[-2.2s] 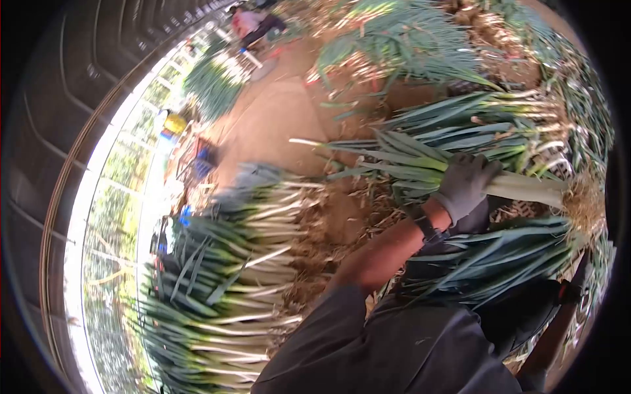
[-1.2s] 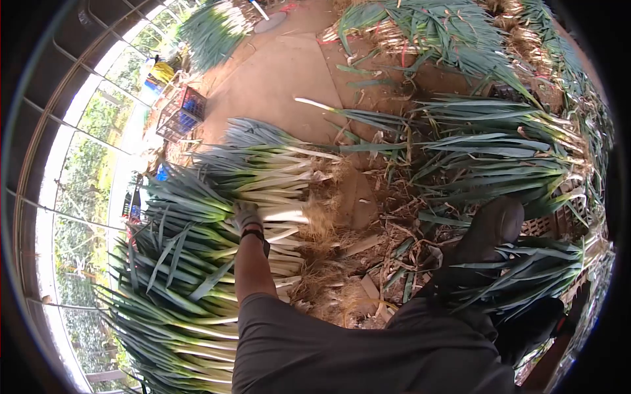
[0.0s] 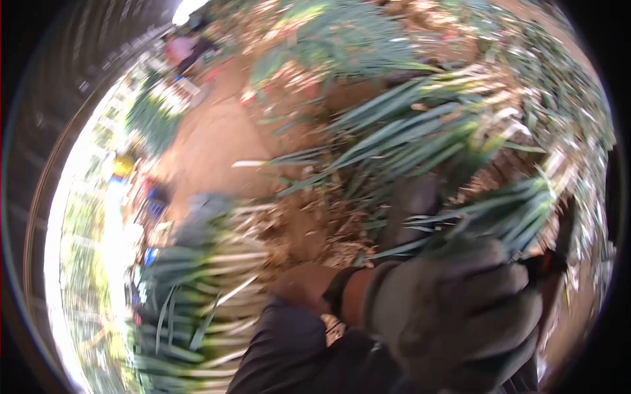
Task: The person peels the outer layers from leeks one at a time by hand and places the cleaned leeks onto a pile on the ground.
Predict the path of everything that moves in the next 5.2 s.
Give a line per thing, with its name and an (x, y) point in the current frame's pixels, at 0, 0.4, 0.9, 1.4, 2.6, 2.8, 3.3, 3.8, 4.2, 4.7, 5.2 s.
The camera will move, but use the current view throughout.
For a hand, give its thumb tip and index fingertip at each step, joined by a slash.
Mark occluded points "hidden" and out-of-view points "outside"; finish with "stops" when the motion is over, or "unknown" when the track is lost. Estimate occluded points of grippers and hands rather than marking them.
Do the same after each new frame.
bunch of leeks: hidden (511, 188) (511, 188) (530, 180) (507, 160) (476, 211) (466, 226) (424, 215) (453, 222) (432, 213) (437, 220)
left hand: (497, 366)/(520, 336) (569, 272)/(582, 266) (548, 174)/(549, 157) (560, 205)/(559, 164) (557, 190)/(555, 153) (516, 235)/(512, 194) (492, 245)/(476, 223) (452, 237)/(456, 198) (471, 242)/(496, 199) (458, 232)/(469, 200) (469, 242)/(481, 203)
right hand: (567, 206)/(568, 194) (581, 215)/(577, 210) (558, 204)/(559, 198) (582, 213)/(573, 214) (588, 183)/(570, 155) (573, 195)/(568, 171) (576, 157)/(569, 146) unknown

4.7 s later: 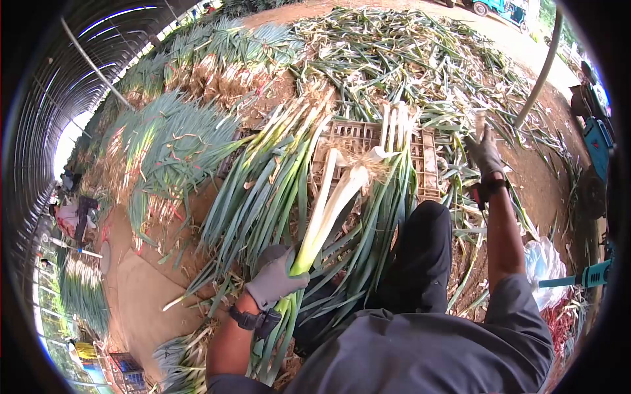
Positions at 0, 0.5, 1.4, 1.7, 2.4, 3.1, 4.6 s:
bunch of leeks: (302, 264) (313, 265) (334, 255) (329, 256) (340, 256) (326, 256) (93, 355)
left hand: (305, 278)/(300, 247) (318, 279)/(310, 243) (339, 272)/(336, 237) (334, 277)/(329, 242) (342, 275)/(341, 238) (333, 274)/(337, 250) (97, 364)/(88, 363)
right hand: (468, 137)/(488, 125) (400, 183)/(389, 158) (418, 188)/(412, 173) (475, 153)/(480, 146) (430, 186)/(431, 182) (412, 184)/(426, 166) (249, 216)/(247, 212)

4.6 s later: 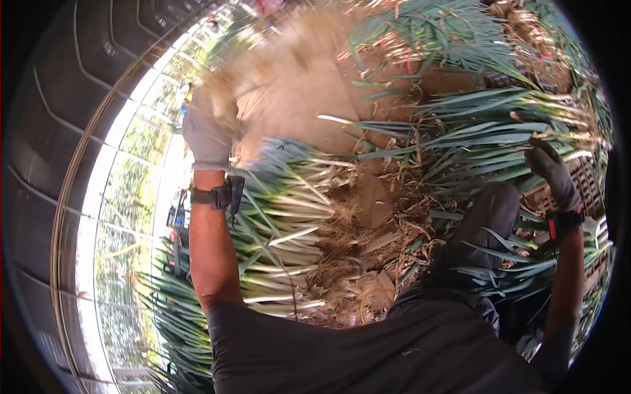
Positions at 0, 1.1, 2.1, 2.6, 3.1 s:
bunch of leeks: (232, 89) (252, 218) hidden hidden hidden
bunch of leeks: (537, 264) (537, 264) (537, 264) (563, 240) (561, 237)
left hand: (229, 98)/(214, 90) (269, 242)/(264, 229) (584, 251)/(579, 242) (597, 240)/(601, 216) (598, 243)/(595, 226)
right hand: (537, 149)/(530, 142) (594, 234)/(598, 213) (604, 247)/(602, 242) unknown

